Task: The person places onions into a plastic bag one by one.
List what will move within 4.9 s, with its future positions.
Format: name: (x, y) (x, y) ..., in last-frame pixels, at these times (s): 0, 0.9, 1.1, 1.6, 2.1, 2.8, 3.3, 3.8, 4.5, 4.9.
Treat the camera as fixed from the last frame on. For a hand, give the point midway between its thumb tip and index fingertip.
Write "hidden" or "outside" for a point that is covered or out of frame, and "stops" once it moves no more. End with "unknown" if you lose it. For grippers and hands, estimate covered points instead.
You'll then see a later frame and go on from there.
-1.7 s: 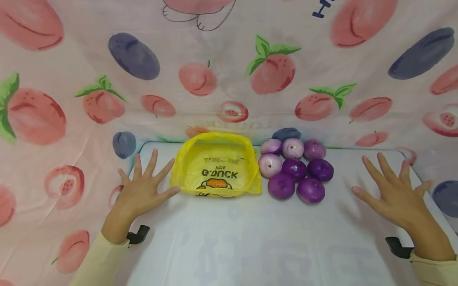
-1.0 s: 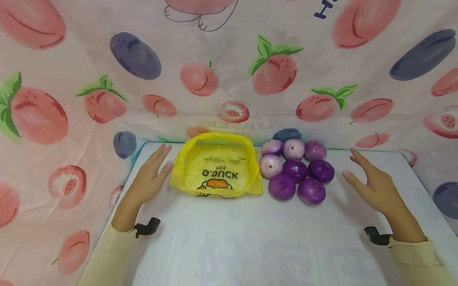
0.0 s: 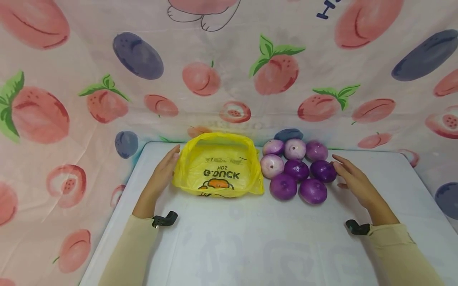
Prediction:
dark purple onion: (323, 172) (322, 171) (321, 172) (322, 171) (321, 172) (327, 166) (314, 160) (296, 155) (274, 150) (261, 149)
right hand: (335, 159) (326, 163) (326, 166) (325, 168) (325, 169) (330, 163) (319, 156) (299, 150) (277, 145) (264, 144)

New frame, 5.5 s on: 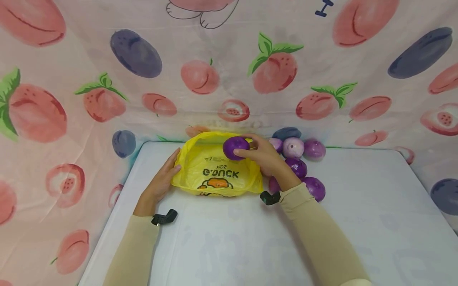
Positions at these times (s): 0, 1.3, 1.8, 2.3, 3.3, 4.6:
dark purple onion: (236, 148) (205, 151) (202, 154) stops
right hand: (238, 143) (199, 145) (197, 147) (200, 151) (201, 148) (226, 137)

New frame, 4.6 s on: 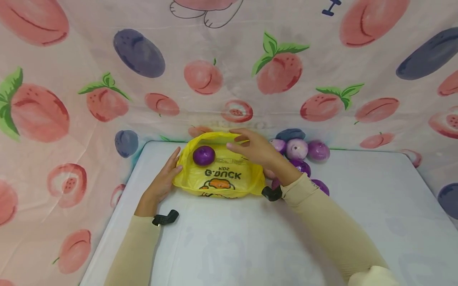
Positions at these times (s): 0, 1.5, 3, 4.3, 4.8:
right hand: (229, 138) (319, 136) (319, 147) (323, 150) (319, 144)

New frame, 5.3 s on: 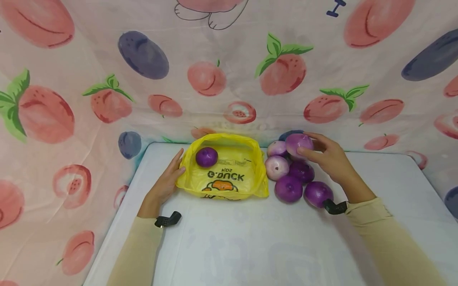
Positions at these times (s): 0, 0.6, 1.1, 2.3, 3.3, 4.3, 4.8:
light purple onion: (299, 145) (276, 143) (260, 143) (233, 148) (226, 156) stops
right hand: (302, 141) (278, 139) (262, 139) (233, 144) (224, 151) stops

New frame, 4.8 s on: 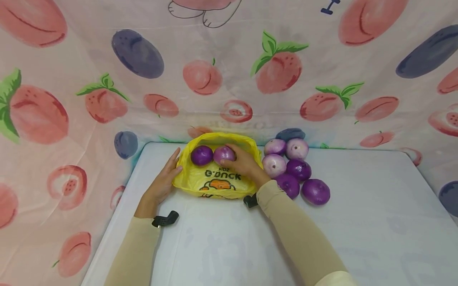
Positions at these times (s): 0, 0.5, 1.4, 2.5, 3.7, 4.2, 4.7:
right hand: (224, 152) (225, 151) (234, 146) (293, 146) (315, 180) (314, 183) (315, 186)

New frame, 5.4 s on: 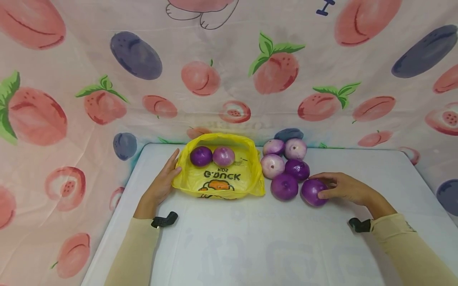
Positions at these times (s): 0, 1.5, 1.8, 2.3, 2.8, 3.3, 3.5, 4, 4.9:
large purple onion: (314, 192) (305, 178) (296, 177) (286, 176) (269, 175) (246, 170) (238, 167) (224, 165) (201, 172)
right hand: (314, 187) (304, 174) (293, 172) (281, 169) (265, 168) (243, 163) (236, 160) (222, 157) (200, 165)

